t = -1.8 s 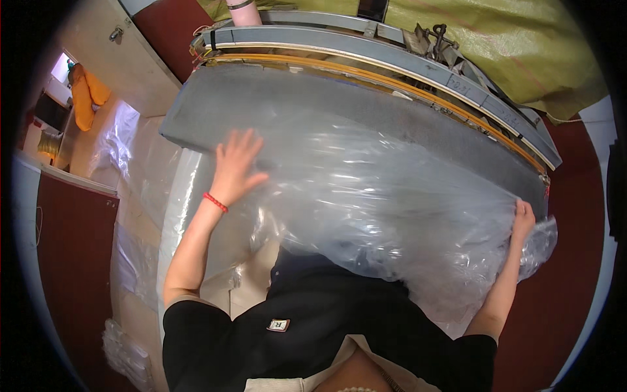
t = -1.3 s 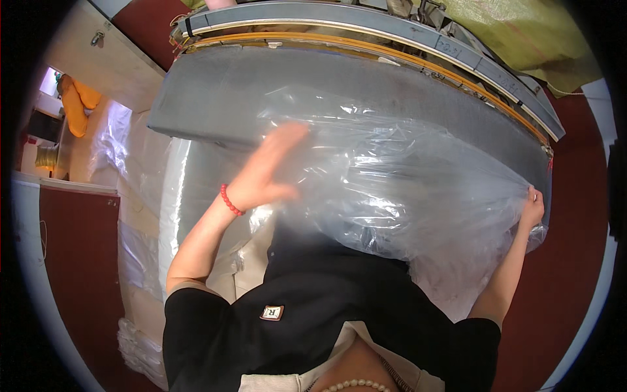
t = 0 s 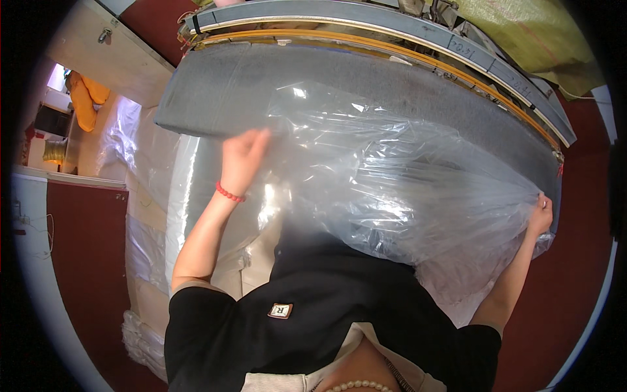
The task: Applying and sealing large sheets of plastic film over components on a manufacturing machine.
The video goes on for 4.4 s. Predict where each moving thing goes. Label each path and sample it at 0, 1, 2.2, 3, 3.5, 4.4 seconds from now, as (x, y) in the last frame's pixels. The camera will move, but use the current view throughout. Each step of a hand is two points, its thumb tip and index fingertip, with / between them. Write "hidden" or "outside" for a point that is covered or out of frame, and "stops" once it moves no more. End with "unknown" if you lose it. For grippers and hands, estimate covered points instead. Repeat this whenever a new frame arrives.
clear plastic film sheet: (397, 186) (402, 175) (410, 150) (444, 208) (484, 245) hidden
left hand: (266, 132)/(266, 140) (282, 83)/(281, 81) (236, 30)/(236, 34) (336, 209)/(340, 198) (408, 229)/(423, 221) (186, 186)/(186, 187)
right hand: (543, 193)/(543, 197) (547, 193)/(546, 195) (546, 128)/(545, 128) (499, 319)/(496, 323) (504, 366)/(502, 369) (522, 159)/(528, 149)

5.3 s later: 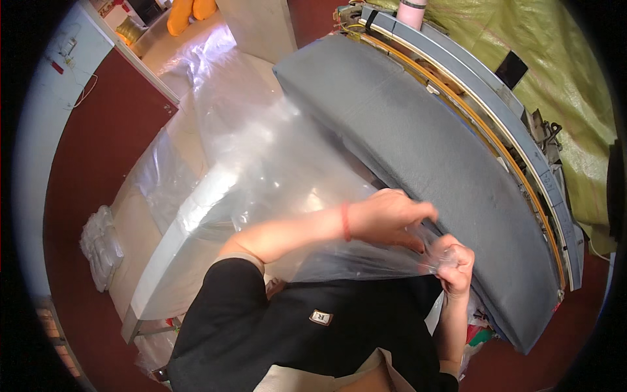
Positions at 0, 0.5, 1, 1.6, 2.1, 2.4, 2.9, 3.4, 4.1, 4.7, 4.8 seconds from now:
clear plastic film sheet: (274, 181) (326, 204) (398, 167) (435, 217) (415, 213) (406, 210) (413, 177) (424, 176) (462, 224) stops
clear plastic film sheet: hidden hidden hidden hidden hidden hidden (240, 187) (224, 209) (390, 178) (433, 260) (426, 259)
left hand: (423, 239)/(425, 219) (443, 236)/(443, 224) outside (361, 64)/(354, 51) (309, 45)/(303, 35) (291, 44)/(283, 48) (214, 177)/(202, 170) (158, 258)/(159, 255) (466, 104)/(489, 104) (439, 138)/(431, 137) (435, 133)/(425, 131)
right hand: (436, 271)/(440, 268) (509, 332)/(510, 328) (527, 333)/(530, 328) (565, 327)/(568, 325) (526, 306)/(537, 311) (529, 299)/(540, 300) (548, 277)/(554, 276) (547, 262)/(560, 256) (439, 239)/(440, 210) (524, 329)/(530, 324) (523, 316)/(532, 312)

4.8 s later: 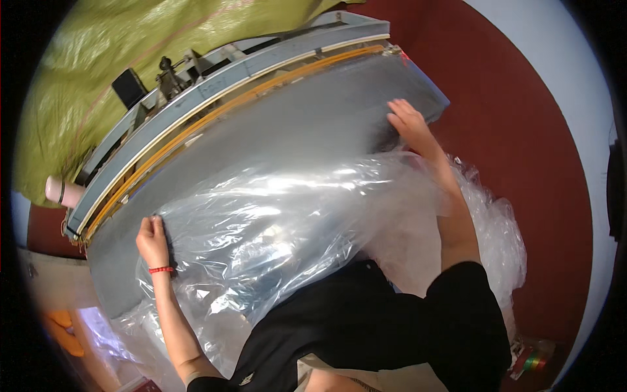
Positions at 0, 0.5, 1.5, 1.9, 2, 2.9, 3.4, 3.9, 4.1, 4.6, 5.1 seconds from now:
clear plastic film sheet: (284, 157) (290, 166) (308, 172) (310, 168) (313, 167) (230, 239) (236, 232) (237, 232) (237, 231) (255, 196) (248, 191)
clear plastic film sheet: (284, 235) (261, 247) (266, 232) (262, 230) (264, 227) (211, 301) (244, 283) (221, 290) (220, 290) (231, 248) (229, 225)
left hand: (155, 218)/(154, 226) (138, 222)/(141, 232) (160, 211)/(159, 224) (161, 213)/(159, 226) (162, 212)/(160, 225) (91, 333)/(90, 331) (130, 285)/(116, 274) (116, 259)/(113, 261) (116, 256)/(113, 258) (88, 245)/(93, 246) (91, 236)/(94, 239)
right hand: (391, 118)/(393, 102) (408, 131)/(406, 124) (420, 117)/(420, 135) (412, 116)/(420, 122) (405, 106)/(414, 109) (411, 79)/(418, 81) (417, 78)/(425, 81) (433, 77)/(437, 80) (453, 80)/(455, 82) (434, 58)/(431, 59) (380, 48)/(382, 52)

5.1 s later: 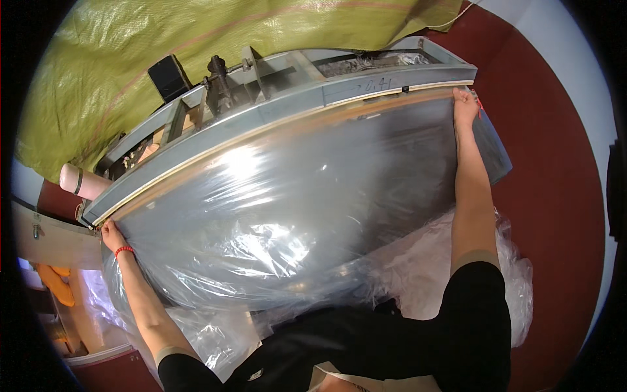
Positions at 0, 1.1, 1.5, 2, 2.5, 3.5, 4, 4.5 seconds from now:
clear plastic film sheet: (284, 201) (214, 287) (201, 314) (289, 260) (270, 282) (373, 219) (334, 251) (280, 248)
left hand: (107, 218)/(110, 222) (126, 266)/(125, 266) (132, 284)/(132, 282) (176, 279)/(160, 258) (115, 273)/(111, 268) (446, 178)/(439, 174) (276, 328)/(283, 329) (152, 303)/(142, 287)
right hand: (457, 88)/(457, 93) (346, 123)/(349, 99) (213, 241)/(219, 241) (480, 129)/(477, 128) (516, 126)/(515, 129) (487, 125)/(487, 127) stops

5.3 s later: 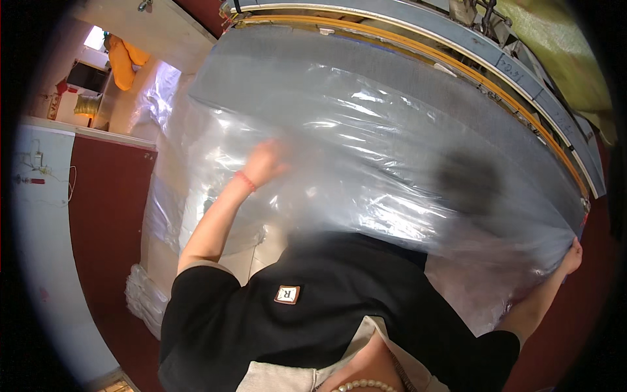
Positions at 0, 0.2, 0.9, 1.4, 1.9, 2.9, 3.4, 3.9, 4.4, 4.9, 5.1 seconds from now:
clear plastic film sheet: (358, 181) (360, 180) (377, 166) (428, 156) (436, 144) (362, 148) (334, 160) (386, 177) (436, 178) (441, 197) (466, 207)
left hand: (289, 163)/(290, 150) (269, 157)/(268, 152) (289, 67)/(287, 63) (257, 27)/(259, 30) (261, 18)/(260, 24) (256, 63)/(256, 61) (241, 125)/(240, 124) (174, 62)/(174, 61) (228, 49)/(222, 47) (526, 219)/(533, 202) (537, 255)/(541, 242)
right hand: (576, 238)/(576, 242) (576, 238)/(576, 242) (584, 277)/(583, 274) (588, 215)/(586, 217) (582, 190)/(581, 195) (554, 119)/(563, 106) (399, 80)/(400, 84) (586, 259)/(584, 259) (573, 246)/(573, 251) (573, 241)/(573, 246) (573, 238)/(573, 242)

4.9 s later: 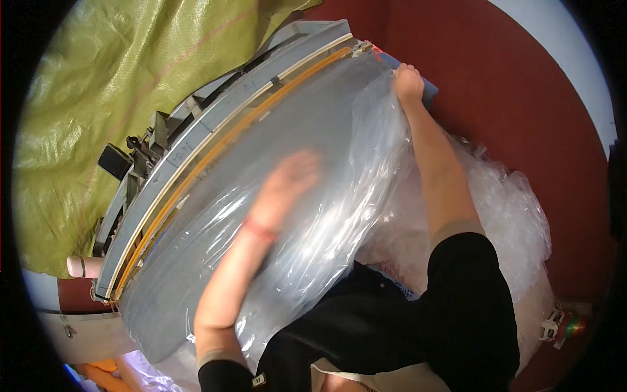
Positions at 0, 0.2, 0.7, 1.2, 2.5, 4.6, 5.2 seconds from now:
clear plastic film sheet: (304, 225) (305, 219) (252, 250) (282, 250) (248, 240) (217, 333) (245, 288)
left hand: (310, 176)/(306, 155) (365, 155)/(360, 141) (144, 313)/(118, 291) (178, 297)/(159, 286) (127, 277)/(132, 279) (167, 288)/(152, 287) (167, 332)/(167, 332)
right hand: (396, 71)/(403, 70) (392, 71)/(398, 71) (398, 69)/(403, 67) (402, 66)/(409, 67) (353, 54)/(356, 56) (168, 284)/(170, 286) (381, 62)/(384, 63)

